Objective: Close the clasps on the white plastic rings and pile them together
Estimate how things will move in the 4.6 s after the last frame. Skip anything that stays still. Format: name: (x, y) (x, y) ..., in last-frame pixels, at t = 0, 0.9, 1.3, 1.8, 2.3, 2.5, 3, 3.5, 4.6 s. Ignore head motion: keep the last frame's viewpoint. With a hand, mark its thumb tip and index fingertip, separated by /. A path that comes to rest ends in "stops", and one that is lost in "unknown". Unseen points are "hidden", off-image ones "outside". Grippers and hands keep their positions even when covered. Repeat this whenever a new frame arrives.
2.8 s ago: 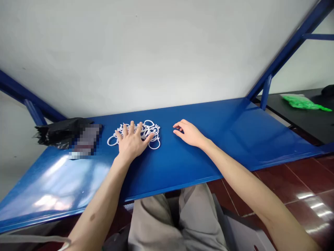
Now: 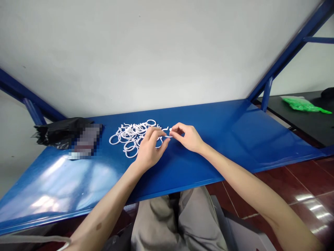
white plastic clasp ring: (166, 133) (167, 142) (169, 138) (190, 127) stops
white plastic clasp ring: hidden hidden hidden hidden (154, 134) (166, 137) (167, 137) (168, 138) (190, 126)
left hand: (167, 138)/(166, 134) (161, 139)/(166, 144) (161, 135)/(163, 135) (152, 132)/(153, 128) (152, 130)/(151, 135) (159, 133)/(156, 139) (162, 134)/(160, 139) (165, 137)/(166, 138) (155, 136)/(157, 136)
right hand: (170, 133)/(171, 134) (169, 140)/(171, 146) (169, 135)/(168, 136) (189, 121)/(186, 120) (172, 131)/(170, 129) (169, 135)/(167, 133) (169, 135)/(168, 134) (168, 136)/(171, 139) (188, 120)/(189, 123)

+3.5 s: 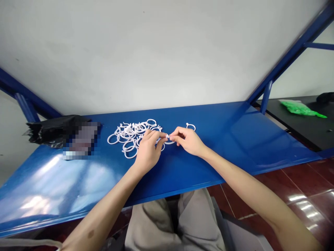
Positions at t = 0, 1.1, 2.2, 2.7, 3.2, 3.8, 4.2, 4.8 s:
white plastic clasp ring: (169, 139) (191, 127) (195, 132) stops
white plastic clasp ring: hidden hidden (167, 136) (168, 138) (170, 142) (198, 132) (199, 136) (201, 137)
white plastic clasp ring: hidden hidden hidden hidden hidden hidden (160, 133) (168, 135)
left hand: (165, 137)/(166, 139) (155, 137)/(157, 136) (162, 136)/(163, 132) (164, 136)/(165, 137) (164, 139)/(166, 143) (160, 141)/(157, 142) (161, 137)/(160, 140) (170, 142)/(169, 143)
right hand: (168, 137)/(171, 139) (189, 121)/(189, 124) (169, 136)/(169, 138) (170, 136)/(170, 138) (170, 140)/(169, 145) (195, 129)/(195, 130) (195, 127)/(196, 128) (171, 137)/(170, 131)

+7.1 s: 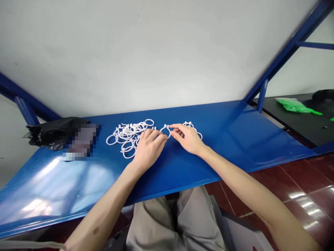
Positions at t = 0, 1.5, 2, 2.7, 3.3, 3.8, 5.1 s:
white plastic clasp ring: (165, 132) (167, 144) (189, 124) hidden hidden hidden hidden
white plastic clasp ring: hidden (152, 133) (153, 132) (163, 134) (168, 137) (168, 143) hidden
left hand: (165, 139)/(167, 139) (163, 140)/(167, 143) (156, 137)/(156, 135) (166, 139)/(166, 140) (163, 137)/(164, 134) (164, 141)/(165, 143) (158, 135)/(157, 134)
right hand: (171, 132)/(168, 128) (168, 141)/(166, 144) (191, 120)/(188, 120) (169, 135)/(167, 135) (170, 134)/(168, 134) (168, 141)/(166, 143) (168, 136)/(166, 135)

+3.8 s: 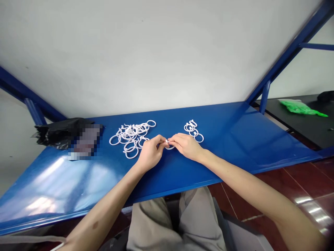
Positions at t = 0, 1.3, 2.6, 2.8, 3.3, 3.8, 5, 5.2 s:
white plastic clasp ring: hidden (164, 138) (188, 126) (191, 127) hidden hidden hidden hidden
white plastic clasp ring: (151, 123) (151, 123) (151, 123) (150, 124) (159, 130) (171, 134) (187, 128) hidden
left hand: (165, 142)/(167, 144) (160, 136)/(159, 134) (160, 134)/(159, 126) (155, 134)/(157, 123) (158, 135)/(161, 136) (168, 139)/(167, 136) (143, 132)/(142, 127) (142, 133)/(141, 132)
right hand: (169, 142)/(168, 144) (169, 137)/(168, 136) (189, 123)/(187, 124) (193, 123)/(192, 125) (187, 123)/(186, 123) (173, 132)/(173, 131) (188, 124)/(186, 125) (187, 126)/(185, 127)

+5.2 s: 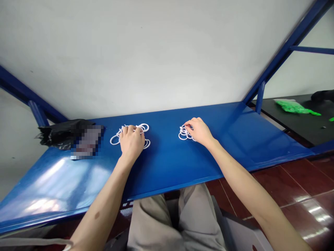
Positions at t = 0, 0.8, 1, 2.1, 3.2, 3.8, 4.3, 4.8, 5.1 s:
white plastic clasp ring: hidden (168, 132) (168, 134) (184, 128) hidden hidden hidden hidden hidden
white plastic clasp ring: hidden hidden hidden hidden (167, 132) (168, 138) (168, 141) (201, 128) (198, 132)
left hand: (142, 133)/(141, 132) (165, 138)/(167, 138) (166, 138)/(166, 138) (155, 132)/(153, 126) (163, 139)/(170, 139) (165, 136)/(166, 136) (165, 139)/(166, 142) (158, 137)/(151, 135) (153, 137)/(152, 138)
right hand: (186, 126)/(183, 127) (173, 133)/(171, 130) (173, 133)/(172, 134) (185, 122)/(182, 123) (172, 133)/(171, 132) (170, 135)/(170, 136) (169, 140)/(168, 141) (204, 126)/(204, 127) (199, 129)/(200, 131)

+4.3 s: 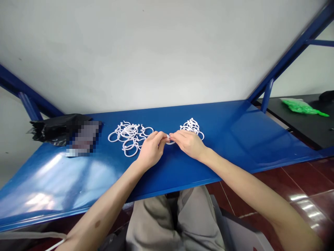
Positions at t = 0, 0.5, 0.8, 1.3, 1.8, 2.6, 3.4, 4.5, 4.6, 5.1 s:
white plastic clasp ring: (170, 140) (204, 127) (201, 130) (202, 131) stops
white plastic clasp ring: (148, 131) (148, 131) (150, 132) (170, 131) (172, 133) (176, 136) (201, 128) hidden hidden hidden
left hand: (166, 137)/(167, 140) (159, 135)/(151, 133) (154, 135)/(153, 135) (169, 138)/(170, 139) (167, 135)/(165, 135) (167, 134)/(166, 136) (134, 126)/(135, 126) (167, 136)/(167, 137) (167, 135)/(167, 136) (164, 141)/(167, 144)
right hand: (171, 138)/(169, 140) (207, 125)/(206, 125) (202, 128)/(203, 130) (183, 125)/(183, 126) (175, 133)/(173, 129) (176, 131)/(172, 130) (201, 123)/(200, 125) (172, 136)/(168, 133) (172, 136)/(169, 131) (171, 139)/(174, 144)

